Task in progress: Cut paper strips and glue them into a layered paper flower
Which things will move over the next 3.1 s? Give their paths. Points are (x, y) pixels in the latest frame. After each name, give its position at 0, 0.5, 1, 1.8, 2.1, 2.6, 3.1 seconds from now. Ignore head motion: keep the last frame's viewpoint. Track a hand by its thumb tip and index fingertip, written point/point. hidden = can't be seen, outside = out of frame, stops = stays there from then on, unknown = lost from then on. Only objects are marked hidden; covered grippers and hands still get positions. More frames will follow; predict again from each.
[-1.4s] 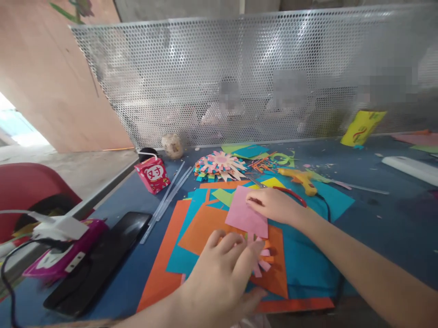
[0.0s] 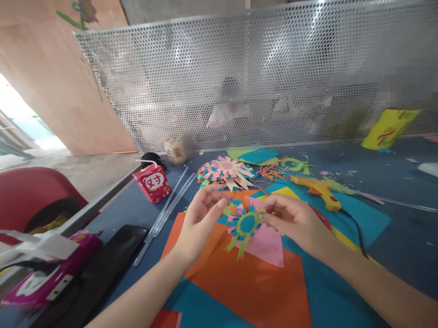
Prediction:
layered paper flower with green ribbon tails: (247, 223) (247, 226) (248, 226) (249, 224) (248, 246) (248, 244) (257, 205)
left hand: (225, 197)/(223, 190) (232, 206)/(224, 195) (231, 205)/(226, 193) (225, 198)/(222, 193) (236, 206)/(232, 196) (242, 217)/(237, 202) (206, 189)/(206, 188)
right hand: (259, 213)/(262, 217) (257, 215)/(262, 221) (257, 215)/(263, 220) (257, 215)/(266, 221) (253, 230)/(262, 235) (251, 231)/(264, 235) (265, 201)/(271, 206)

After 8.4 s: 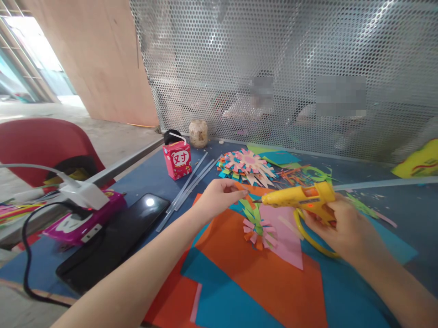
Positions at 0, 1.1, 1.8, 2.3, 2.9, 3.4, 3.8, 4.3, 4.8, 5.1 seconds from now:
layered paper flower with green ribbon tails: (259, 231) (259, 231) (260, 232) (275, 214) (292, 215) stops
yellow hot glue gun: (308, 198) (346, 202) (352, 209) stops
orange paper strip: (252, 191) (247, 187) (247, 187) (242, 182) (241, 184) (253, 192) (267, 206) (266, 207) (270, 204) (269, 203)
left hand: (249, 193)/(246, 198) (249, 180)/(240, 192) (247, 184)/(240, 195) (241, 176)/(237, 188) (240, 177)/(235, 187) (247, 186)/(248, 196) (260, 196)/(262, 211) (263, 198)/(266, 212) (263, 198)/(264, 213) (267, 198)/(265, 214)
right hand: (306, 211)/(312, 211) (337, 197)/(348, 205) (274, 254)/(263, 225) (286, 221)/(279, 216) (303, 196)/(294, 208) (292, 218)/(290, 206) (291, 224)/(286, 209) (288, 228)/(286, 209) (288, 233)/(287, 207) (290, 224)/(289, 209)

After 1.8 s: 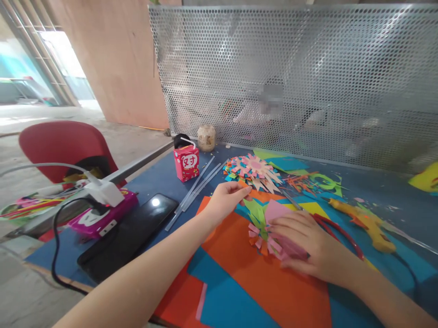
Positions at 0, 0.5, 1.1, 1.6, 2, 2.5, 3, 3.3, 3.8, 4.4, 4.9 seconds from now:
layered paper flower with green ribbon tails: (266, 236) (281, 219) (298, 221) (300, 221) (297, 224) (294, 224) (295, 222) (297, 222) stops
orange paper strip: (253, 191) (248, 187) (247, 188) (259, 196) (273, 211) (272, 212) (276, 209) (276, 208) (274, 209) stops
left hand: (253, 188)/(246, 199) (248, 180)/(243, 192) (246, 181)/(242, 191) (253, 191)/(254, 200) (266, 201)/(268, 215) (269, 203)/(272, 217) (269, 203)/(270, 217) (273, 203)/(271, 219) (276, 203)/(273, 218) (274, 210)/(273, 216) (273, 205)/(278, 211)
right hand: (279, 260)/(268, 230) (292, 227)/(284, 221) (310, 203)/(301, 214) (298, 224)/(296, 212) (296, 230)/(292, 216) (293, 234)/(292, 215) (294, 239)/(293, 214) (296, 230)/(295, 215) (296, 226)/(296, 215) (293, 221)/(295, 213) (294, 225)/(301, 213)

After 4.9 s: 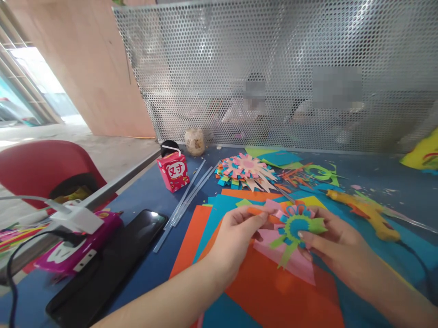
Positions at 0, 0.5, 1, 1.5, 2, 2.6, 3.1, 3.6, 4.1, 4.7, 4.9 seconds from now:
layered paper flower with green ribbon tails: (298, 227) (298, 228) (301, 253) (295, 256) (294, 256) (292, 253) (294, 252) (294, 252) (299, 220) (298, 227) (316, 254)
orange paper strip: (268, 216) (269, 216) (271, 238) (266, 239) (266, 239) (267, 231) (270, 227) (273, 229) (267, 205) (266, 211) hidden
left hand: (268, 210)/(274, 216) (270, 208)/(277, 218) (264, 208)/(270, 214) (287, 252)/(277, 223) (290, 252)/(276, 223) (278, 228)/(274, 222) (272, 226)/(272, 235) (270, 222)/(270, 232) (271, 215)/(270, 219) (253, 199)/(264, 223) (267, 211)/(267, 221)
right hand: (294, 230)/(299, 214) (295, 233)/(301, 224) (325, 271)/(307, 277) (325, 280)/(301, 286) (328, 288)/(300, 289) (330, 283)/(303, 279) (325, 281)/(300, 277) (323, 277)/(302, 273) (299, 221)/(302, 212) (301, 228)/(303, 222) (323, 243)/(319, 249)

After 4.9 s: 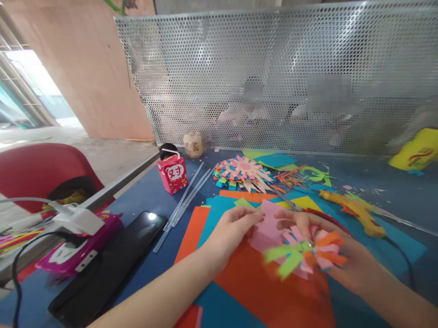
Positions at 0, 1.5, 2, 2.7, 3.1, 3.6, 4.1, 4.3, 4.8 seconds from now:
layered paper flower with green ribbon tails: (307, 248) (257, 205) (251, 202) (250, 204) (250, 202) (246, 200) (243, 196) (241, 193) (241, 187)
yellow hot glue gun: (353, 209) (348, 200) (319, 196) (310, 201) (309, 199) (307, 202) (305, 202) (303, 202) (355, 195)
orange paper strip: hidden (280, 230) (270, 223) (268, 224) (269, 223) (264, 220) (258, 213) (252, 207) (261, 201)
left hand: (262, 210)/(262, 220) (264, 210)/(251, 211) (251, 207)/(246, 206) (250, 206)/(244, 205) (252, 206)/(246, 206) (248, 203)/(242, 202) (245, 200)/(238, 200) (243, 197)/(236, 197) (242, 192)/(234, 194)
right hand: (312, 237)/(310, 244) (339, 196)/(362, 209) (315, 211)/(331, 215) (315, 213)/(323, 213) (319, 214)/(323, 213) (320, 217)/(323, 220) (319, 220)/(316, 218) (320, 218)/(316, 217) (350, 195)/(364, 208)

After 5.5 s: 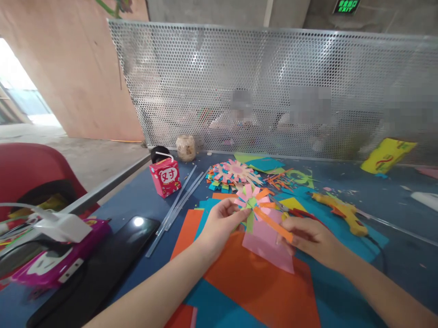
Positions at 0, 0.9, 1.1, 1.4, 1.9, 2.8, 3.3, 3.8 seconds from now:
layered paper flower with green ribbon tails: (252, 203) (259, 215) (270, 237) (269, 228) (279, 217) (277, 229) (276, 226) (287, 235)
orange paper strip: (275, 225) (279, 237) (298, 270) (271, 226) (261, 200) (261, 215) (262, 221) (304, 240)
left hand: (254, 209)/(245, 209) (257, 218)/(252, 219) (268, 239)/(265, 238) (256, 227)/(266, 242) (251, 232)/(269, 221) (261, 232)/(263, 201) (265, 232)/(270, 212) (266, 242)/(278, 235)
right hand: (284, 235)/(281, 248) (274, 227)/(273, 205) (276, 232)/(272, 215) (283, 232)/(282, 229) (286, 225)/(284, 222) (286, 233)/(287, 233) (288, 233)/(290, 234) (305, 244)/(300, 234)

